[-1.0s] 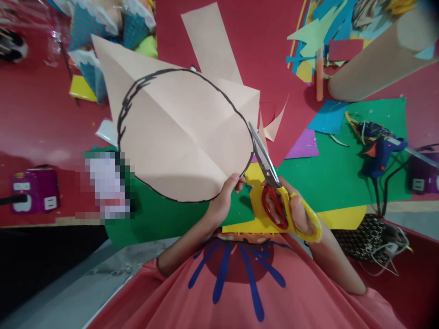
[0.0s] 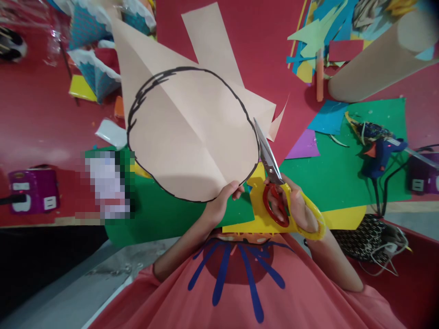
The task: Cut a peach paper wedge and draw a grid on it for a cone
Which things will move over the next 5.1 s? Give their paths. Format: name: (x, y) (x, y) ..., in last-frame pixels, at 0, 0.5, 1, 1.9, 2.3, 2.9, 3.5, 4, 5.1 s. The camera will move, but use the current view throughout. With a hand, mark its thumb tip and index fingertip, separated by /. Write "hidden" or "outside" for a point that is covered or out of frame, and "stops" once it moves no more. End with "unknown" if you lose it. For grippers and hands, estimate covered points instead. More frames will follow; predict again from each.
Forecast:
peach paper oval with black outline: (193, 134) (199, 132) (208, 136) (207, 138) (204, 136) (207, 145) (201, 140) (212, 144) (207, 148)
left hand: (235, 181)/(239, 195) (223, 171)/(227, 187) (224, 177)/(222, 198) (222, 178)/(217, 202) (220, 178)/(216, 201) (223, 190)/(215, 207) (219, 188)/(211, 207) (205, 174)/(221, 176) (233, 186)/(234, 208)
right hand: (291, 188)/(264, 185) (289, 192)/(264, 187) (305, 188)/(263, 181) (296, 188)/(267, 184) (297, 188)/(267, 184) (304, 186)/(268, 188) (300, 189)/(279, 192) (286, 190)/(263, 186) (300, 182)/(263, 179)

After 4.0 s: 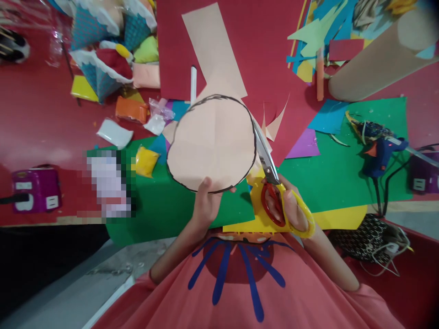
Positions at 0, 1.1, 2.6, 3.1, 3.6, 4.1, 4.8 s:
peach paper oval with black outline: (212, 143) (207, 147) (220, 150) (225, 156) (224, 151) (182, 139) (177, 141)
scissors with red and yellow handles: (274, 181) (277, 176) (293, 156) (292, 134) (288, 137) (282, 173) (274, 181)
left hand: (205, 173)/(222, 176) (233, 185)/(234, 208) (222, 192)/(214, 211) (194, 174)/(203, 178) (235, 177)/(242, 184) (219, 169)/(229, 183) (219, 168)/(221, 190)
right hand: (286, 189)/(263, 185) (300, 181)/(263, 178) (317, 156)/(279, 162) (266, 147)/(270, 147) (261, 149)/(265, 154) (314, 187)/(269, 175) unknown

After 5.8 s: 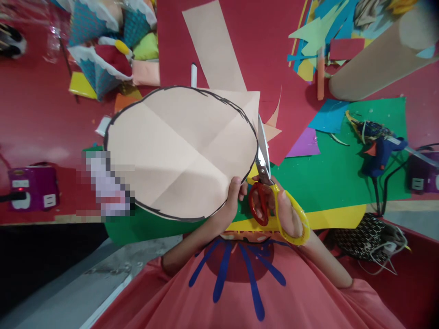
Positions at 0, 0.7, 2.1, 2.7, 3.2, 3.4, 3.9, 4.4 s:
peach paper oval with black outline: (181, 153) (181, 145) (192, 140) (197, 135) (208, 134) (210, 136) (196, 143) (190, 143)
scissors with red and yellow handles: (266, 181) (272, 180) (275, 177) (276, 179) (270, 183) (271, 183) (272, 177) hidden
left hand: (240, 174)/(240, 197) (234, 172)/(236, 197) (226, 180)/(217, 203) (219, 171)/(214, 191) (219, 154)/(235, 170) (227, 160)/(233, 174) (242, 174)/(243, 194) (238, 177)/(241, 196)
right hand: (279, 188)/(254, 182) (283, 189)/(259, 183) (292, 187)/(263, 180) (288, 187)/(265, 183) (286, 189)/(259, 189) (293, 189)/(260, 188) (297, 184)/(260, 182) unknown

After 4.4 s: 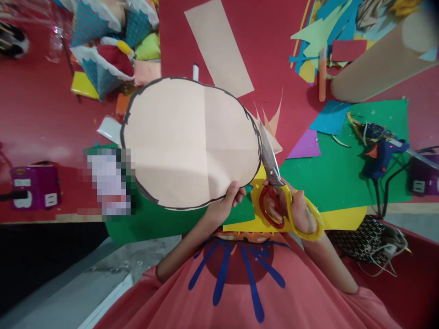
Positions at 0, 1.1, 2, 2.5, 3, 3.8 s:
peach paper oval with black outline: (191, 143) (194, 136) (193, 135) (203, 143) (202, 142) (171, 136)
left hand: (239, 178)/(242, 197) (230, 185)/(230, 202) (226, 185)/(222, 202) (227, 194)/(224, 209) (227, 193)/(225, 209) (213, 179)/(212, 193)

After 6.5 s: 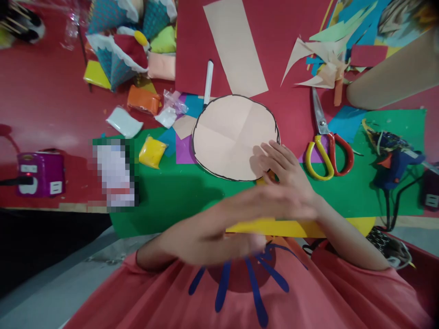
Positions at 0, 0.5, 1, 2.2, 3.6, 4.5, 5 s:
peach paper oval with black outline: (236, 137) (245, 144) (254, 162) (262, 167) (265, 157) (263, 158) (261, 159)
left hand: (252, 214)/(265, 198) (247, 160)/(248, 134) (239, 146)/(252, 130) (231, 169)/(242, 162) (262, 185)/(265, 165) (226, 170)/(234, 151) (227, 168)/(230, 161)
right hand: (263, 170)/(254, 155) (269, 182)/(261, 165) (261, 201)/(249, 184) (267, 178)/(265, 180) (252, 173)/(248, 154) (273, 182)/(278, 155) (259, 179)/(258, 174)

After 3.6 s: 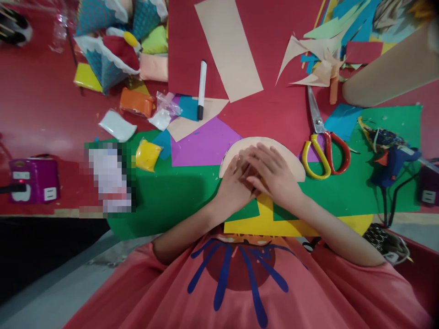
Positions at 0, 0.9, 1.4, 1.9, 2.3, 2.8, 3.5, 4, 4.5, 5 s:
peach paper oval with black outline: (261, 157) (259, 159) (257, 159) (258, 127) (249, 123) (250, 122) (243, 119) (239, 135) (240, 132) (241, 142)
left hand: (260, 185)/(263, 165) (223, 171)/(231, 152) (223, 170)/(227, 162) (231, 136)/(233, 129) (242, 133)/(237, 117) (234, 130)/(234, 126) (228, 126)/(228, 123) (226, 123)/(225, 120) (239, 137)/(233, 124) (240, 144)/(238, 131)
right hand: (249, 174)/(244, 155) (271, 182)/(274, 155) (256, 179)/(255, 175) (283, 119)/(287, 141) (272, 121)/(271, 133) (262, 130)/(269, 133) (258, 150)/(256, 145) (257, 147)/(264, 154) (262, 144)/(260, 150) (258, 160)/(254, 166)

